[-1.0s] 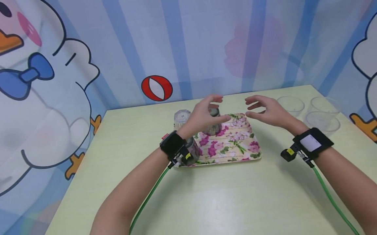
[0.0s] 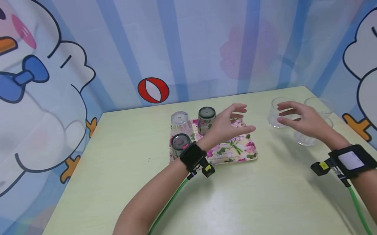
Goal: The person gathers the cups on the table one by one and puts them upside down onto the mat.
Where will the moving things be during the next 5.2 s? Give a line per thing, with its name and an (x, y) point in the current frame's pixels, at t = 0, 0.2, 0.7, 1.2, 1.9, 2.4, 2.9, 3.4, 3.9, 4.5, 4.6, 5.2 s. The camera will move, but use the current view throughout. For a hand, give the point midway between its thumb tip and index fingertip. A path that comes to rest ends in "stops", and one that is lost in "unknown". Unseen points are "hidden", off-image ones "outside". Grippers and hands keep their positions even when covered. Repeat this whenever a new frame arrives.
clear faceted glass cup: (310, 133) (310, 133) (310, 133) (310, 133) (310, 133) (310, 133) (310, 133) (310, 133) (306, 130) (307, 131) (306, 131) (303, 128)
left hand: (246, 117) (250, 119) (259, 123) (266, 123) (277, 123) (283, 123) (289, 122) (291, 123) (292, 126) (292, 127) (292, 127) (290, 123)
right hand: (270, 113) (277, 114) (292, 113) (306, 113) (319, 115) (313, 121) (308, 123) (308, 124) (305, 126) (305, 126) (304, 126) (303, 123)

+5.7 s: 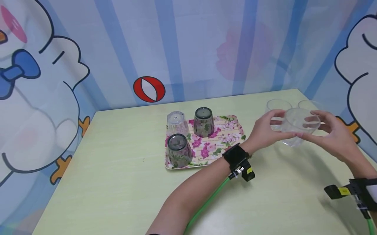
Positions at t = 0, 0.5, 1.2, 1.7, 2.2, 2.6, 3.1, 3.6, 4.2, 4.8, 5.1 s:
clear faceted glass cup: (297, 127) (291, 124) (275, 123) (261, 121) (249, 120) (240, 120) (231, 120) (228, 120) (226, 117) stops
left hand: (282, 122) (275, 121) (260, 120) (246, 119) (236, 118) (227, 118) (218, 117) (216, 118) (217, 123) stops
right hand: (295, 121) (288, 119) (274, 120) (259, 118) (248, 116) (239, 116) (230, 115) (227, 116) (226, 111) stops

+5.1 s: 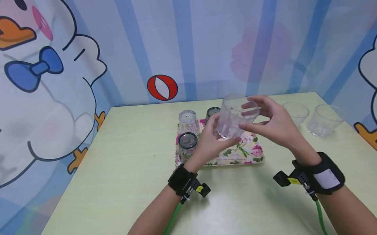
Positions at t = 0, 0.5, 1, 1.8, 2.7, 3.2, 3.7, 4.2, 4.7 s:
left hand: (229, 124) (223, 121) (218, 117) (213, 113) (213, 114) (213, 115) (214, 115) (217, 117) (217, 117)
right hand: (239, 111) (241, 110) (243, 111) (239, 118) (236, 126) (233, 128) (237, 123) (232, 116) (224, 121)

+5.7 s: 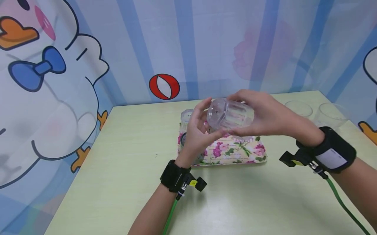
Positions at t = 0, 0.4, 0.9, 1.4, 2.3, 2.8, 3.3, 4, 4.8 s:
clear faceted glass cup: (230, 116) (230, 113) (228, 117) (228, 119) (226, 119) (229, 119) (237, 119) (245, 116) (244, 119)
left hand: (214, 112) (212, 111) (214, 112) (217, 115) (217, 114) (220, 114) (227, 117) (236, 113) (235, 114)
right hand: (226, 117) (226, 116) (226, 117) (225, 120) (228, 120) (230, 121) (237, 121) (245, 114) (242, 115)

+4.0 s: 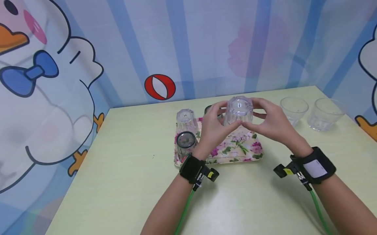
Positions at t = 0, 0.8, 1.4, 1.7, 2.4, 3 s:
left hand: (231, 112) (231, 112) (232, 113) (232, 114) (234, 110) (248, 107)
right hand: (240, 113) (238, 113) (240, 114) (239, 115) (242, 109) (260, 101)

